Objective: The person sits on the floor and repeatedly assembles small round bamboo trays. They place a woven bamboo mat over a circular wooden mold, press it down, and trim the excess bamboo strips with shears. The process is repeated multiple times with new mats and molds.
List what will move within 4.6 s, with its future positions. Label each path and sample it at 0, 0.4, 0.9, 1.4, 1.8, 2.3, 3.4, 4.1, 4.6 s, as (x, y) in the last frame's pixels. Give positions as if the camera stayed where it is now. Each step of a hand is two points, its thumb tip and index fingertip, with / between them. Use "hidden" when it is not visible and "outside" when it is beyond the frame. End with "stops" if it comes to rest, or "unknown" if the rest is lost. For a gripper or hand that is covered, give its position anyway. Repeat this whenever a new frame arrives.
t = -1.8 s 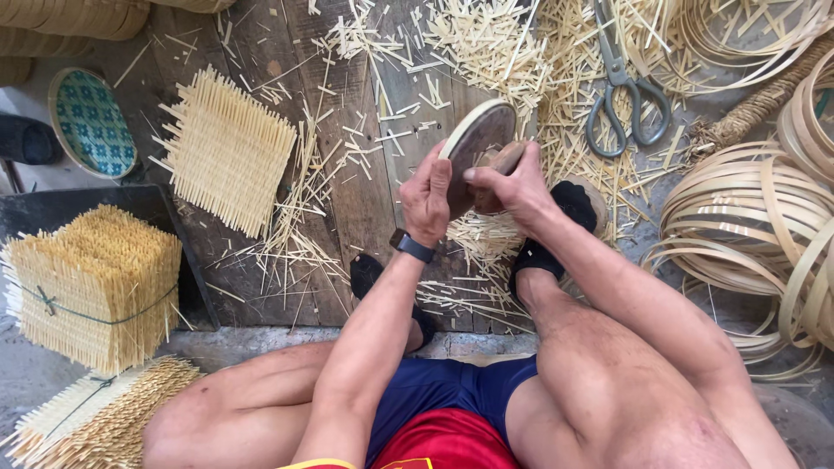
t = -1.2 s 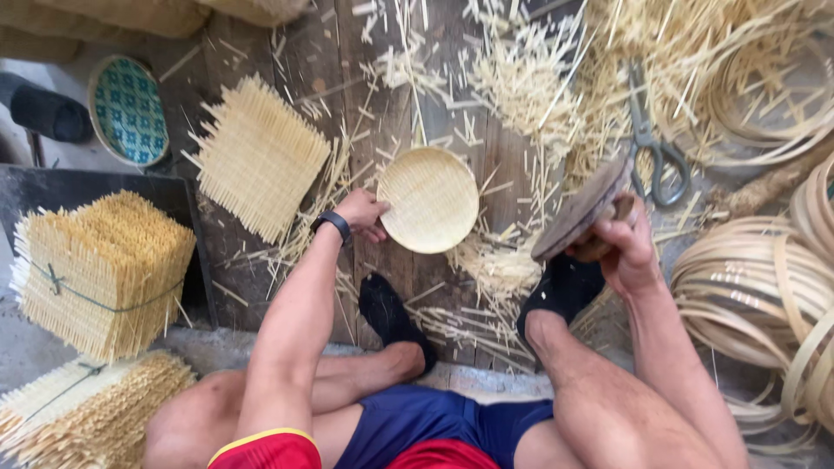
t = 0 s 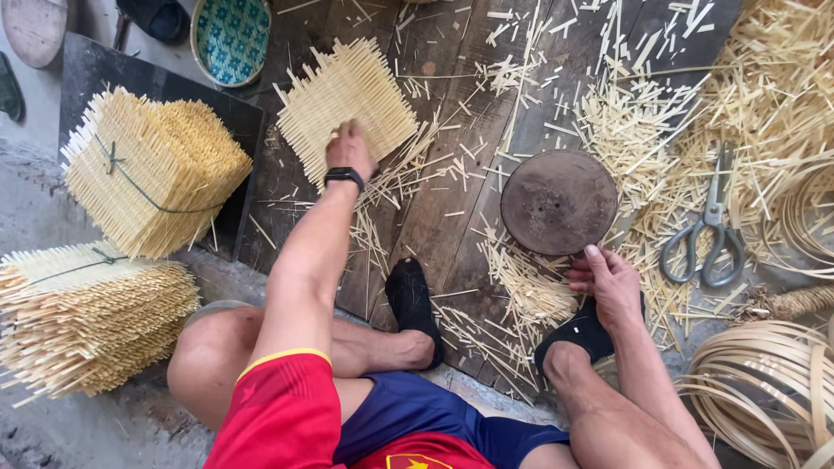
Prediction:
square woven bamboo mat: (345, 111) (353, 107) (355, 96) (556, 210) (549, 208) (556, 207) (572, 219) stops
thin bamboo hoop: hidden hidden hidden hidden hidden hidden hidden (694, 338) (619, 362)
left hand: (368, 160)/(353, 122) (365, 153)/(347, 122) (326, 104)/(331, 106) (524, 267)/(543, 253) (493, 197)/(485, 183) (505, 198)/(491, 179) (479, 188)/(463, 164) (658, 233)/(649, 272) (559, 253)/(535, 281)
right hand: (592, 249)/(583, 253) (596, 255)/(584, 258) (591, 258)/(582, 258) (609, 228)/(610, 229) (590, 228)/(599, 217) (657, 225)/(670, 222) (804, 270)/(799, 273) outside/(813, 330) (709, 301)/(718, 362)

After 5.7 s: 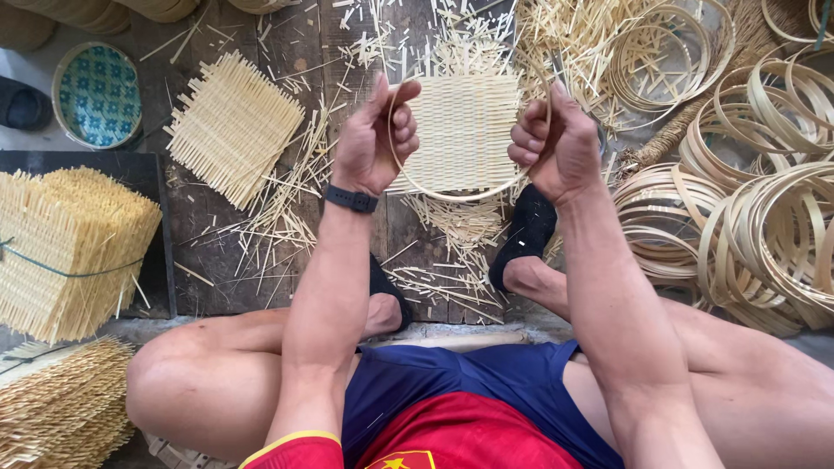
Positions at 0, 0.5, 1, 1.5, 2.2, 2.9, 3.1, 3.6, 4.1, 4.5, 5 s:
square woven bamboo mat: (456, 134) (456, 134) (456, 134) (447, 135) (449, 131) (456, 127) (457, 133) (449, 129) (444, 136) (445, 144) (492, 118)
thin bamboo hoop: (469, 130) (443, 111) (449, 127) (444, 134) (449, 133) (454, 133) (454, 138) (448, 127) (444, 137) (445, 144) (479, 130)
left hand: (381, 83)/(413, 101) (351, 79)/(361, 114) (396, 117)/(391, 117) (395, 139)/(390, 132) (402, 141)/(396, 136) (423, 101)/(416, 89) (443, 87)/(441, 84) (435, 78)/(437, 82) (432, 83)/(433, 92) (431, 88)/(428, 97) (469, 152)/(469, 112)
right hand: (563, 81)/(538, 120) (540, 98)/(524, 140) (500, 117)/(504, 111) (493, 126)/(494, 119) (496, 123)/(498, 118) (474, 153)/(476, 174) (448, 186)/(445, 200) (462, 102)/(464, 89) (457, 77)/(452, 80) (457, 82)/(465, 111) (648, 100)/(663, 107)

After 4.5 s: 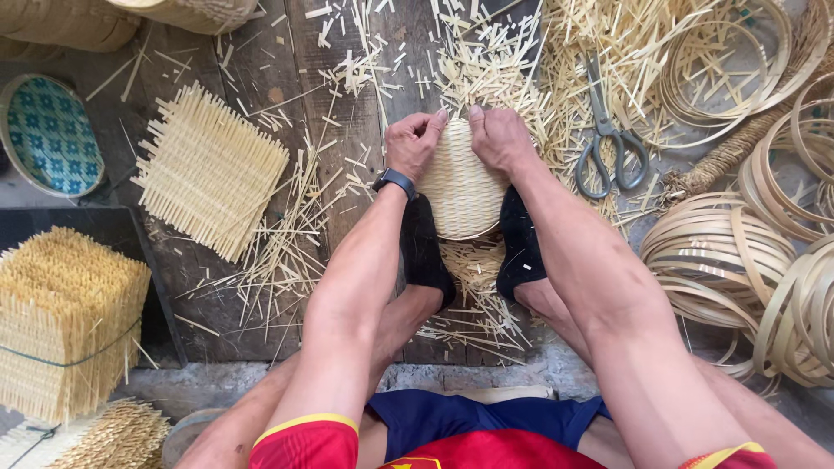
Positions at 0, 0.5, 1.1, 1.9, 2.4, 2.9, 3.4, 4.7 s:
round dark wooden mold: hidden (494, 184) (459, 186) (475, 179) (484, 183) (494, 192) (489, 194) (484, 200)
square woven bamboo mat: (461, 176) (520, 172) (463, 150) (478, 140) (487, 142) (497, 148) (492, 146) (475, 151)
thin bamboo hoop: (461, 177) (501, 183) (459, 185) (475, 179) (484, 183) (493, 192) (488, 194) (482, 200)
large gray metal shears: (605, 128) (605, 128) (600, 141) (545, 203) (559, 177) (562, 173) (570, 169) (561, 174)
left hand: (441, 115)/(438, 122) (491, 206)/(489, 166) (505, 208)/(441, 164) (504, 211)/(477, 154) (510, 220)/(490, 161) (491, 234)/(507, 173) (497, 230)/(484, 163) (486, 235)/(491, 172)
right hand: (472, 105)/(483, 133) (720, 144)/(737, 144) (589, 190)/(619, 165) (528, 218)/(531, 229) (559, 203)/(587, 184) (573, 185)/(594, 177) (582, 176)/(600, 176) (578, 183)/(595, 180)

